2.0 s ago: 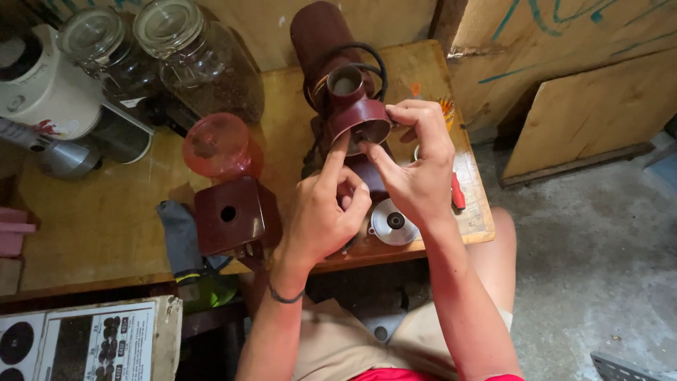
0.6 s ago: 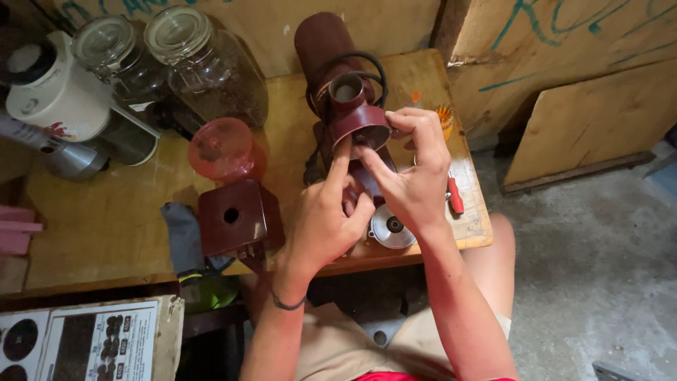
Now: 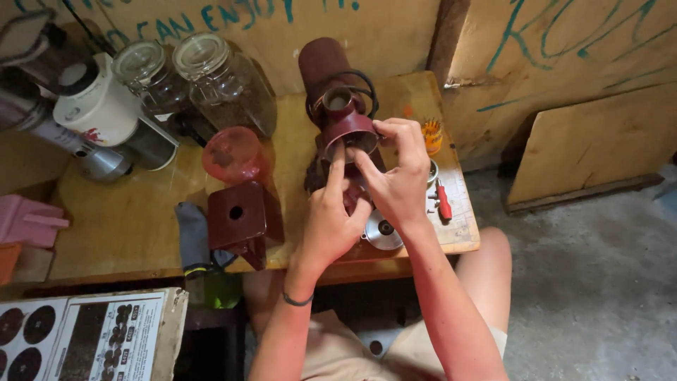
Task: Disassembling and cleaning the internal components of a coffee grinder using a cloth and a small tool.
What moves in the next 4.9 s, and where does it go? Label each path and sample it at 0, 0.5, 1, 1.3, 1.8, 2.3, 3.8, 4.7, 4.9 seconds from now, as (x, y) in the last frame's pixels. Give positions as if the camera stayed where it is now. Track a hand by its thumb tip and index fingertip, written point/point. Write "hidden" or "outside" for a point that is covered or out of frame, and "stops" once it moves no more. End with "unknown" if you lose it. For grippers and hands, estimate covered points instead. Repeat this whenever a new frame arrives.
gray cloth with yellow trim: (196, 239) (196, 239) (196, 239) (196, 239) (196, 239) (196, 239) (288, 269) (405, 186) (418, 210)
left hand: (363, 199)/(344, 144) (359, 203)/(342, 147) (338, 210)/(335, 239) (340, 202)/(338, 208) (343, 206)/(340, 222) (258, 251)/(262, 269) (247, 282)/(255, 285) (301, 175)/(299, 140) (308, 175)/(310, 143)
right hand: (351, 145)/(377, 124) (353, 147)/(378, 126) (383, 170)/(393, 176) (389, 180)/(394, 181) (375, 182)/(368, 168) (330, 209)/(321, 213) (267, 296)/(300, 287) (350, 160)/(347, 153) (343, 169)/(340, 151)

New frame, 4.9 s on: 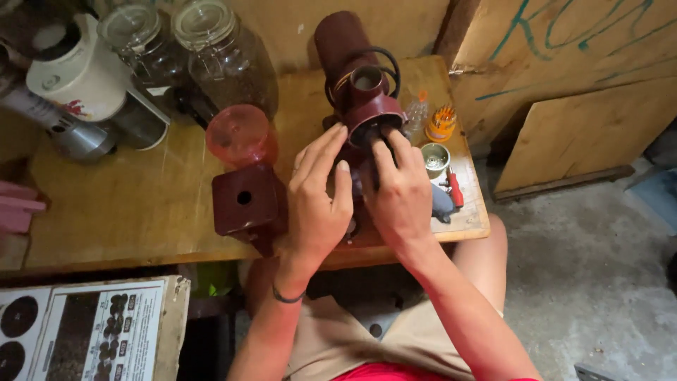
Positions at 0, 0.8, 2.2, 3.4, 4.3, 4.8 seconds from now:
gray cloth with yellow trim: (436, 197) (402, 147) (355, 155) (396, 138) (351, 185) (344, 209)
left hand: (342, 159)/(347, 125) (334, 165)/(322, 112) (340, 172)/(334, 120) (342, 174)/(331, 120) (333, 176)/(323, 122) (325, 234)/(329, 211)
right hand: (373, 153)/(373, 134) (382, 165)/(381, 143) (370, 170)/(358, 142) (377, 155)/(379, 145) (359, 180)/(347, 164) (353, 221)/(354, 217)

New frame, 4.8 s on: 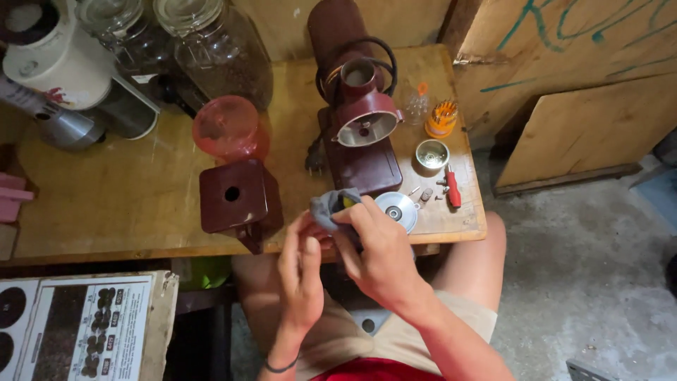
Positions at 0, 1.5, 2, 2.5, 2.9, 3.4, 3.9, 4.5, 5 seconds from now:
gray cloth with yellow trim: (334, 210) (152, 203) (176, 198) (175, 204) (168, 212) stops
left hand: (309, 241)/(315, 214) (153, 199)/(125, 200) (183, 202)/(161, 191) (168, 219)/(129, 202) (166, 220)/(145, 193) (354, 148)/(347, 133) (361, 135)/(360, 128) (361, 166)/(355, 155) (358, 171)/(354, 158)
right hand: (339, 227)/(340, 223) (374, 142)/(380, 131) (364, 123)/(378, 126) (357, 125)/(374, 130) (361, 129)/(372, 126) (369, 123)/(370, 136) (368, 124)/(377, 131) (375, 163)/(372, 153) (375, 163)/(373, 155)

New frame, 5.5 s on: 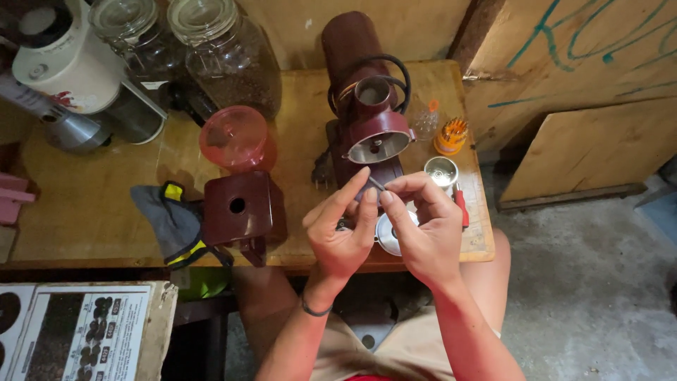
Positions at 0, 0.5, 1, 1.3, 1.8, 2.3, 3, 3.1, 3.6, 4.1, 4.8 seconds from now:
small dark metal pin: (377, 184) (378, 157) (372, 155) (374, 154) (379, 159) (380, 152) hidden hidden hidden hidden hidden
left hand: (368, 191)/(364, 172) (357, 187)/(368, 159) (357, 187)/(369, 155) (357, 188)/(371, 153) (361, 186)/(372, 151) (370, 193)/(372, 146) (372, 195)/(370, 141) (373, 197)/(369, 139) (377, 198)/(368, 144) (381, 196)/(373, 162) (356, 233)/(355, 251)
right hand: (385, 192)/(387, 184) (384, 165)/(388, 160) (379, 162)/(380, 160) (379, 162)/(381, 156) (383, 168)/(386, 159) (382, 156)/(392, 146) (379, 149)/(384, 140) (380, 148)/(385, 140) (382, 149)/(386, 141) (393, 158)/(393, 153) (428, 218)/(435, 225)

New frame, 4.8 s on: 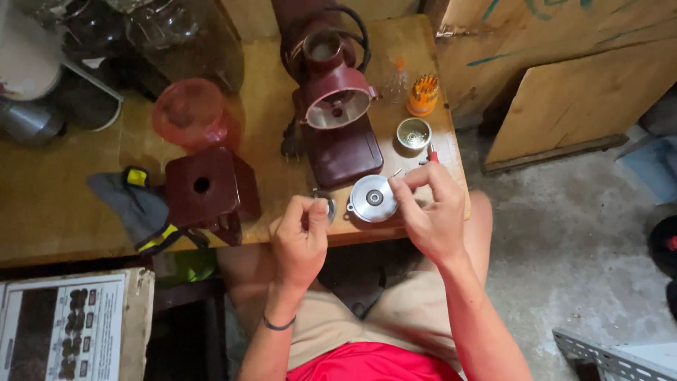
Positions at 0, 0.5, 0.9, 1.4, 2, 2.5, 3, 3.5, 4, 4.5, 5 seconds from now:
left hand: (319, 200)/(321, 219) (292, 199)/(291, 190) (356, 211)/(335, 186) (352, 203)/(343, 185) (355, 207)/(336, 181) (337, 207)/(319, 187) (325, 204)/(314, 190) (328, 200)/(319, 191) (325, 198)/(318, 186) (318, 185)/(311, 203) (348, 169)/(325, 194)
right hand: (392, 178)/(399, 186) (432, 178)/(422, 165) (404, 180)/(393, 178) (419, 174)/(401, 189) (420, 171)/(408, 192) (400, 187)/(397, 200) (388, 188)/(388, 184) (389, 183)/(394, 204) (390, 180)/(391, 182) (396, 179)/(392, 192) (440, 154)/(424, 164)

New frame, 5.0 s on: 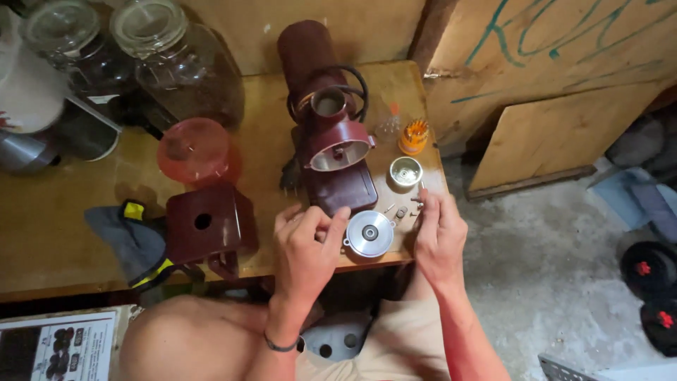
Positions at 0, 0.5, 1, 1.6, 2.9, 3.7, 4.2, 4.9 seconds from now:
metal coil spring: (401, 213) (401, 213) (392, 208) (382, 203) (337, 162) (374, 172) (372, 169) (369, 169)
left hand: (351, 213)/(329, 236) (370, 196)/(341, 225) (347, 206)/(343, 202) (344, 211)/(342, 202) (322, 172)/(295, 144) (336, 149)/(330, 152) (335, 149)/(330, 162) (338, 149)/(336, 166)
right hand: (435, 199)/(420, 207) (440, 175)/(443, 190) (403, 215)/(403, 201) (388, 203)/(390, 187) (336, 172)/(350, 166) (378, 181)/(388, 175) (376, 180)/(386, 171) (372, 181)/(385, 172)

